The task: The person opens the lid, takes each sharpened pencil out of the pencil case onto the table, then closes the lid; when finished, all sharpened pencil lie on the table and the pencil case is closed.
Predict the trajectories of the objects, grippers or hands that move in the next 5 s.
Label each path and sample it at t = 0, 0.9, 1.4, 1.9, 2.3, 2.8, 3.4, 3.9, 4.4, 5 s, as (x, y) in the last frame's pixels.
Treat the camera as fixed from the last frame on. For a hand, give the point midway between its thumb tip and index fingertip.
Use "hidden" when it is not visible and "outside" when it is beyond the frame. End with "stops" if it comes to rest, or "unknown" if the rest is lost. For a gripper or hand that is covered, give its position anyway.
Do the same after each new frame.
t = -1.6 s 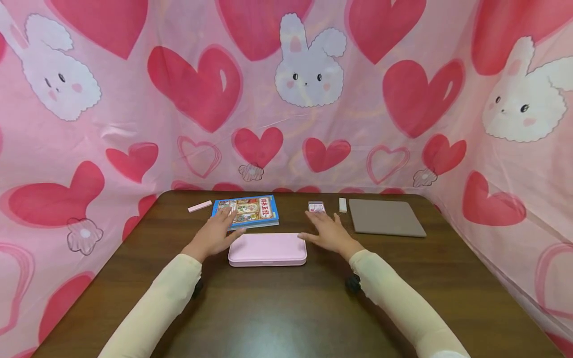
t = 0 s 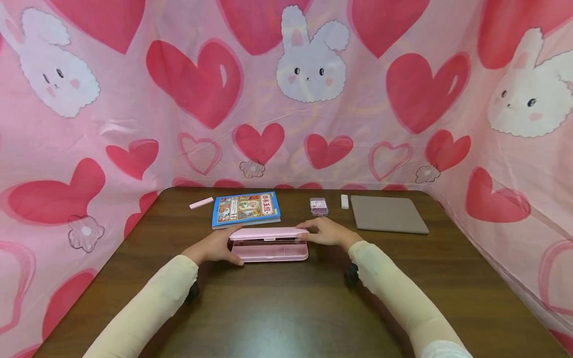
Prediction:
dark green pencil: hidden hidden hidden hidden (273, 235) (275, 238) (315, 231) (329, 232) (336, 234) (336, 235)
right hand: (296, 234) (300, 202) (299, 233) (297, 249) (297, 249) (301, 244) (342, 234) (361, 236) stops

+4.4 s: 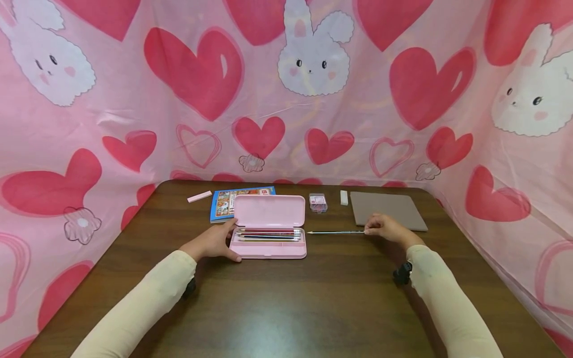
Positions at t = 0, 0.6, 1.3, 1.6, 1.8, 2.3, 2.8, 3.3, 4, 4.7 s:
dark pink patterned pencil: hidden hidden hidden hidden hidden hidden (271, 237) (294, 232) (326, 231) (338, 238)
right hand: (367, 235) (364, 235) (315, 230) (300, 236) (299, 239) (299, 241) (301, 233) (319, 230) (355, 233) (371, 241)

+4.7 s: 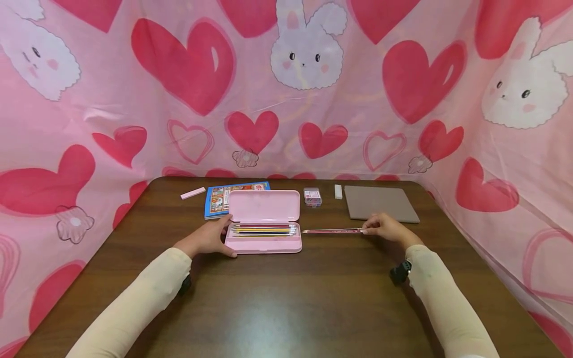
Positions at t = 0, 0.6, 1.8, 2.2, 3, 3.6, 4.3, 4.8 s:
right hand: (365, 235) (365, 237) (340, 229) (319, 227) (297, 232) (292, 236) (290, 237) (290, 231)

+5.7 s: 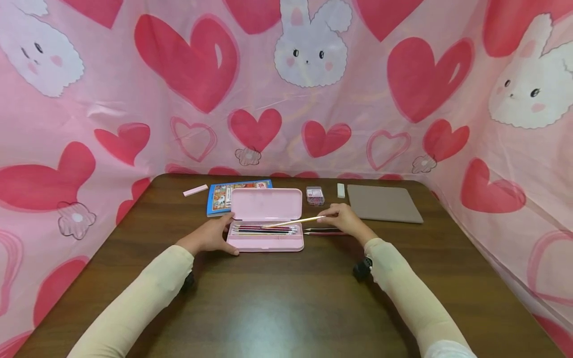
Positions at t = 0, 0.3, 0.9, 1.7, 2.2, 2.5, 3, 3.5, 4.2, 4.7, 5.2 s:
yellow pencil: (294, 222) (309, 223) (337, 229) (337, 237) (332, 239) (327, 241) stops
right hand: (318, 221) (334, 223) (366, 231) (365, 243) (361, 242) (350, 235) (326, 230) (301, 229) (292, 233) stops

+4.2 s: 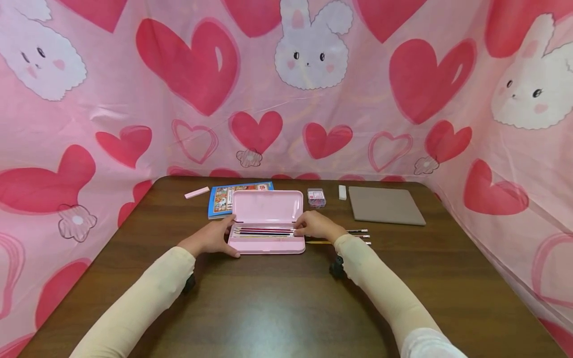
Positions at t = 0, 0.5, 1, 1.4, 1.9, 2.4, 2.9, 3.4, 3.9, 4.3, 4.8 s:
red striped pencil: hidden (267, 230) (265, 231) (267, 228) (279, 224) (297, 222) (312, 223) (326, 226) (338, 238) (339, 244) (339, 246)
right hand: (293, 235) (294, 236) (293, 236) (295, 229) (309, 222) (326, 223) (340, 226) (358, 230) (372, 240) (373, 246) (372, 250)

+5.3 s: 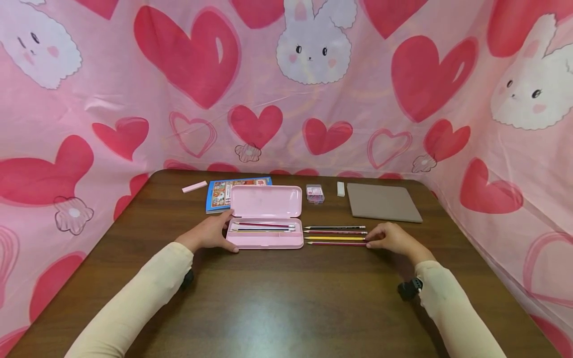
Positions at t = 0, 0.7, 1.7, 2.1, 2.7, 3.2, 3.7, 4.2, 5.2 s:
magenta striped pencil: (266, 226) (266, 226) (266, 226) (266, 226) (265, 226) (268, 226) (286, 221) (303, 221) (333, 238)
right hand: (367, 245) (335, 234) (299, 229) (290, 231) (292, 232) (292, 228) (310, 222) (330, 224) (363, 241)

